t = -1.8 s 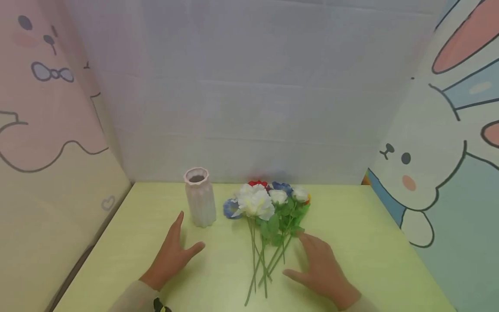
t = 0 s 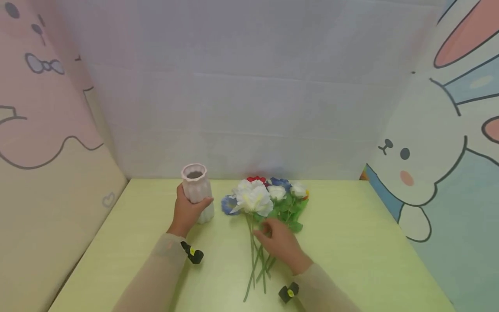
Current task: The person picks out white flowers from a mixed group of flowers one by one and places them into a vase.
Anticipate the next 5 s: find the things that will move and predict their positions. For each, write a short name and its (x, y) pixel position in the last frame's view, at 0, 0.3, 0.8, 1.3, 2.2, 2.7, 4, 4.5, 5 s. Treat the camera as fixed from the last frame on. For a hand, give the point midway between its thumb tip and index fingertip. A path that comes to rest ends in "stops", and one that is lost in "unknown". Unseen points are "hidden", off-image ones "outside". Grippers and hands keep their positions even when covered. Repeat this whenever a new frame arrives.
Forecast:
white iris flower: (253, 205) (253, 205) (251, 206) (252, 205) (248, 202) (247, 191) (246, 133) (242, 115) (235, 115)
right hand: (255, 229) (253, 232) (250, 227) (250, 224) (250, 218) (245, 205) (234, 147) (230, 129) (223, 129)

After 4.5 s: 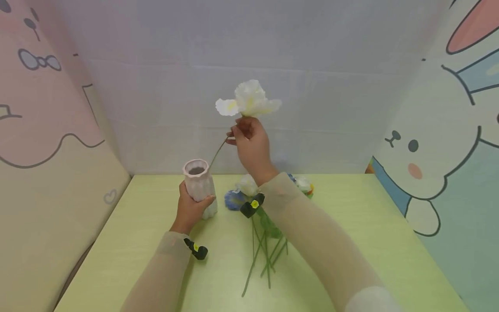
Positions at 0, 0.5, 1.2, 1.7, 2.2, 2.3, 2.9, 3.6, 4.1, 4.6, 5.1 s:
white iris flower: (245, 110) (237, 110) (221, 131) (211, 137) (191, 160) (190, 166) stops
right hand: (232, 125) (225, 124) (213, 144) (207, 151) (205, 156) (205, 156) (213, 163) (236, 184) (260, 198) (280, 206) (296, 209)

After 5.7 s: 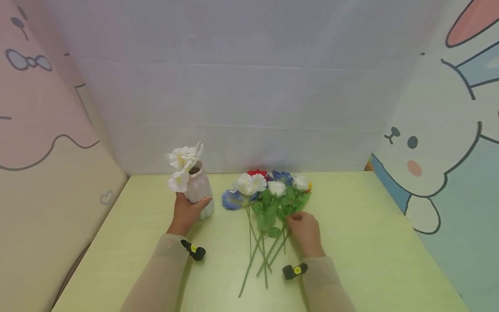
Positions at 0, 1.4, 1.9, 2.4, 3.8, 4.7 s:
white rose with leafy stem: (292, 208) (300, 204) (300, 199) (298, 192) (262, 170) (251, 144)
right hand: (287, 219) (291, 214) (290, 208) (286, 204) (257, 189) (239, 156)

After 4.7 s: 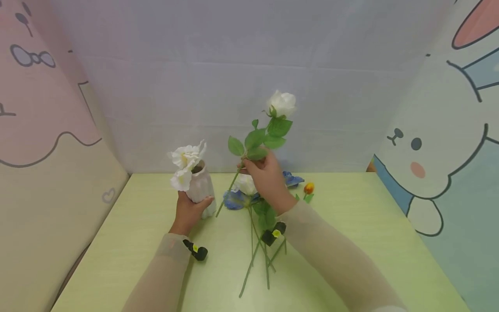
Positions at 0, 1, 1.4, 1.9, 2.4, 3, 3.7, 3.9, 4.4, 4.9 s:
white rose with leafy stem: (257, 144) (257, 115) (254, 116) (243, 127) (230, 135) (220, 140) (213, 132) (211, 130) (209, 136) (210, 137)
right hand: (242, 156) (239, 122) (238, 123) (229, 132) (218, 141) (212, 146) (208, 141) (205, 141) (204, 145) (202, 152)

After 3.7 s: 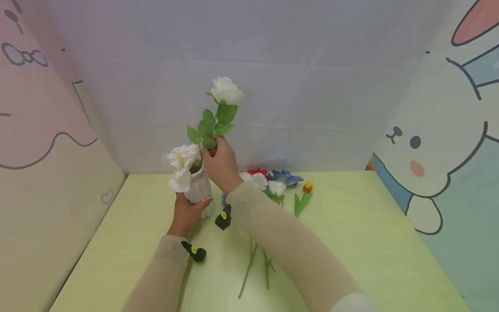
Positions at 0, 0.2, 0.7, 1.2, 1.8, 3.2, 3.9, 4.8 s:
white rose with leafy stem: (211, 132) (209, 130) (206, 136) (208, 137) (208, 138) (205, 149) stops
right hand: (205, 142) (203, 142) (202, 146) (200, 153) (202, 146) (216, 160) (245, 179) (263, 210)

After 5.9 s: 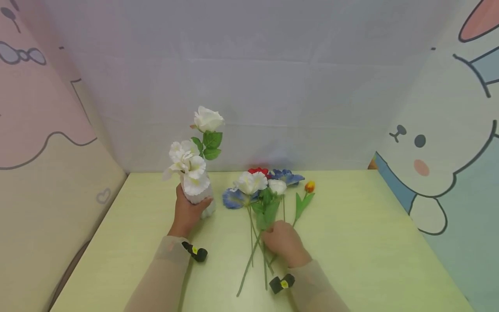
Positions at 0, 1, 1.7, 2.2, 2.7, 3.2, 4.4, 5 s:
white rose with leafy stem: (267, 216) (266, 213) (267, 212) (264, 204) (266, 196) (262, 194) (252, 186) (250, 172)
right hand: (268, 239) (264, 233) (258, 229) (256, 225) (258, 218) (257, 212) (250, 208) (245, 192)

